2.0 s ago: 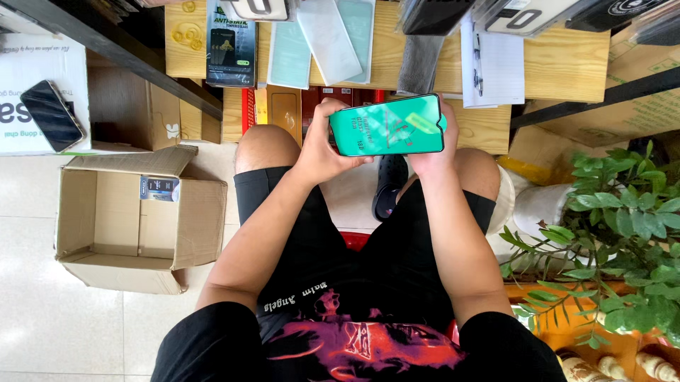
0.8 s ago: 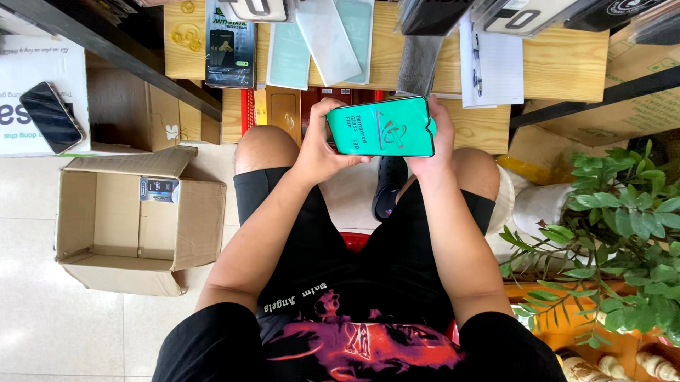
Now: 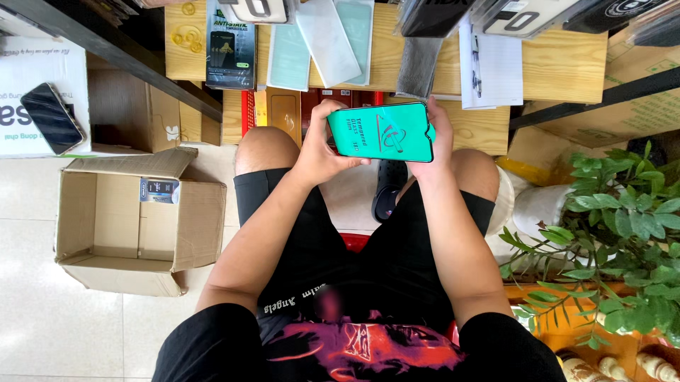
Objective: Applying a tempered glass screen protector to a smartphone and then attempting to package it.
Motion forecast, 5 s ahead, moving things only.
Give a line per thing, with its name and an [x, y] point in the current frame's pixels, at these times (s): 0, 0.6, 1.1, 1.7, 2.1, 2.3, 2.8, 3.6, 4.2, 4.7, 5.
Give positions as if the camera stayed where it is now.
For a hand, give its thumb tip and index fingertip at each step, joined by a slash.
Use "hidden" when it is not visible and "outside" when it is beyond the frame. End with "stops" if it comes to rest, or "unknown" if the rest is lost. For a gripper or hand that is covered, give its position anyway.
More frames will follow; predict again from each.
green-backed tempered glass screen protector: [380, 133] [381, 134] [381, 133] [378, 108] [388, 126] [384, 144] [383, 150] [382, 147] [375, 153] [373, 156] [368, 156]
left hand: [367, 160]/[338, 109] [368, 159]/[338, 109] [367, 159]/[338, 109] [363, 141]/[339, 96] [371, 151]/[365, 129] [370, 131]/[377, 151] [370, 135]/[401, 153] [357, 134]/[397, 149] [345, 134]/[395, 158] [340, 141]/[392, 161] [335, 148]/[391, 162]
right hand: [429, 95]/[416, 106] [431, 97]/[419, 110] [434, 98]/[419, 111] [435, 98]/[421, 108] [430, 103]/[428, 107] [417, 110]/[419, 114] [419, 114]/[416, 125] [391, 115]/[383, 129] [392, 115]/[380, 125] [382, 122]/[380, 131] [379, 127]/[378, 134]

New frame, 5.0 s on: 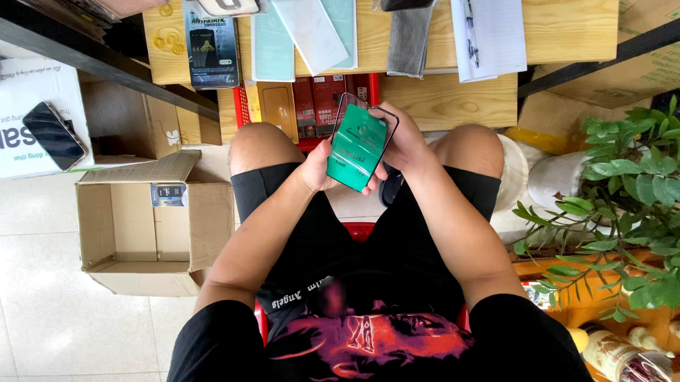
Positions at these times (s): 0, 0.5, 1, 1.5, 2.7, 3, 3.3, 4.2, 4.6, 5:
green-backed tempered glass screen protector: [360, 143] [372, 137] [378, 136] [340, 103] [354, 111] [354, 112] [363, 116] [375, 125] [371, 122] [360, 116]
left hand: [323, 139]/[384, 147] [336, 118]/[389, 148] [348, 118]/[390, 154] [307, 96]/[364, 116] [324, 103]/[357, 104] [326, 106]/[360, 105] [336, 106]/[359, 92] [348, 114]/[379, 115] [342, 114]/[379, 114] [333, 106]/[370, 111]
right hand: [370, 111]/[369, 119] [383, 93]/[381, 101] [398, 89]/[396, 99] [390, 89]/[371, 103] [394, 94]/[371, 110] [393, 110]/[372, 107] [412, 111]/[365, 111] [454, 82]/[407, 79] [452, 80]/[411, 70] [404, 106]/[370, 108]

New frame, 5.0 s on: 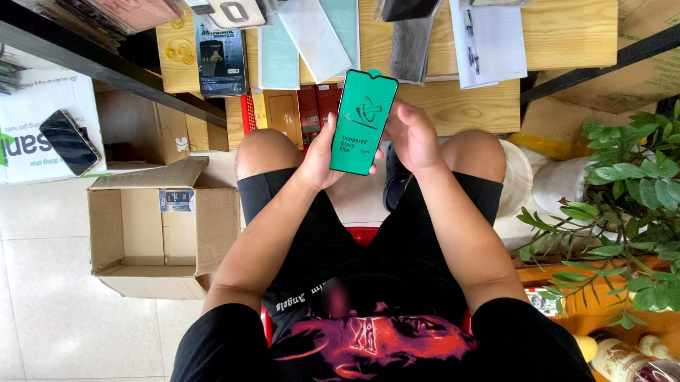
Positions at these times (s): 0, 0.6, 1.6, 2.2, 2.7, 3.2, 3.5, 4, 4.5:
green-backed tempered glass screen protector: [362, 122] [363, 120] [373, 105] [369, 112] [348, 120] [341, 122] [341, 121] [344, 129] [344, 142]
gray cleaning cloth: [410, 51] [410, 51] [410, 51] [410, 51] [410, 51] [410, 53] [407, 75] [348, 102] [345, 96]
left hand: [336, 113]/[372, 117] [337, 112]/[371, 117] [344, 117]/[352, 105] [345, 125]/[347, 95] [330, 114]/[345, 91] [314, 116]/[357, 102] [315, 113]/[336, 96] [333, 109]/[343, 83] [341, 116]/[355, 92]
right hand: [405, 111]/[372, 114] [387, 115]/[383, 119] [394, 98]/[395, 103] [389, 102]/[389, 105] [381, 90]/[382, 90] [411, 68]/[427, 54] [405, 82]/[429, 76] [365, 100]/[362, 79] [347, 106]/[344, 82]

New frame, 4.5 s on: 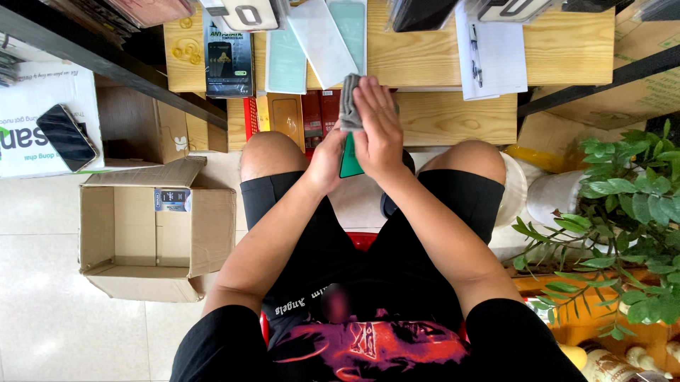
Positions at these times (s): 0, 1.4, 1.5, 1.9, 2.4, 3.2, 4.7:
green-backed tempered glass screen protector: [351, 149] [355, 125] [342, 117] [347, 120] [359, 147] [345, 118] [335, 116]
gray cleaning cloth: [359, 104] [381, 111] [366, 121] [372, 115] [375, 106] [340, 176] [348, 181]
left hand: [349, 123]/[363, 100] [344, 120]/[352, 92] [328, 113]/[335, 84] [330, 115]/[337, 88] [349, 124]/[362, 107] [326, 110]/[339, 85] [316, 105]/[320, 74]
right hand: [357, 113]/[356, 89] [374, 104]/[388, 105] [359, 117]/[373, 118] [364, 110]/[374, 114] [369, 104]/[385, 102] [347, 169]/[344, 167] [345, 201]/[329, 184]

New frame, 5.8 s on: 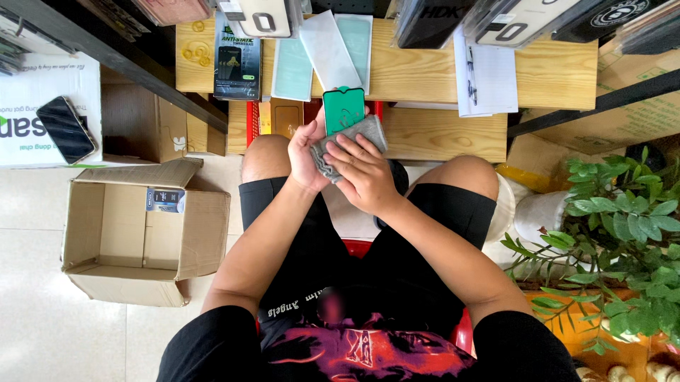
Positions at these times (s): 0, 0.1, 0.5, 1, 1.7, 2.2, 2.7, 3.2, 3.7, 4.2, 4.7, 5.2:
green-backed tempered glass screen protector: [345, 119] [339, 119] [311, 111] [337, 126] [350, 144] [378, 162] [402, 146] [399, 148] [410, 135] [400, 150] [445, 123] [432, 139]
gray cleaning cloth: [348, 147] [347, 154] [346, 167] [416, 88] [414, 74] stops
translucent white sleeve: [329, 51] [329, 51] [329, 51] [329, 51] [329, 51] [329, 51] [329, 51] [329, 52] [373, 99] [368, 140] [360, 162] [365, 192]
left hand: [313, 123]/[334, 96] [313, 119]/[328, 90] [286, 97]/[307, 76] [312, 105]/[333, 85] [331, 121]/[355, 109] [367, 139]/[391, 135] [336, 101]/[336, 92] [332, 96]/[328, 93] [347, 121]/[332, 104] [363, 128]/[365, 121] [373, 153]/[367, 154] [380, 185]/[374, 177]
right hand: [333, 172]/[324, 155] [330, 181]/[321, 166] [347, 181]/[338, 174] [409, 93]/[432, 66] [386, 104]/[375, 102] [405, 137]/[362, 106] [450, 103]/[397, 90] [445, 109]/[384, 99] [453, 92]/[406, 81] [407, 124]/[380, 107] [510, 90]/[458, 68] [484, 96]/[424, 88]

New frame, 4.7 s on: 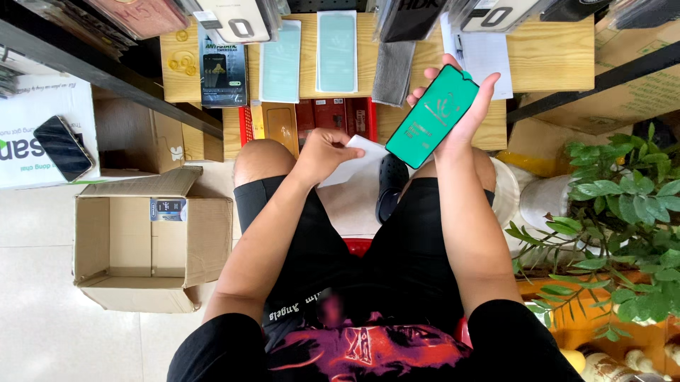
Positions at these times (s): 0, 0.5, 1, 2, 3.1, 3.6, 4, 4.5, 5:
green-backed tempered glass screen protector: [432, 117] [421, 134] [391, 129] [347, 164] [349, 119] [345, 116] [342, 115] [340, 116] [347, 131]
translucent white sleeve: [351, 161] [358, 191] [380, 199] [347, 162] [348, 120] [343, 115] [340, 115] [337, 116] [345, 130]
left hand: [364, 152]/[358, 153] [373, 183]/[367, 176] [381, 172]/[380, 169] [352, 129]/[351, 125] [343, 125]/[332, 120] [317, 114]/[321, 101] [311, 114]/[306, 88] [330, 119]/[320, 118] [346, 135]/[337, 125]
right hand: [496, 79]/[443, 59] [471, 86]/[409, 82] [435, 82]/[395, 79] [352, 146]/[347, 129] [347, 123]/[358, 125] [369, 109]/[367, 117] [371, 111]/[369, 115] [388, 97]/[364, 120] [350, 132]/[356, 120]

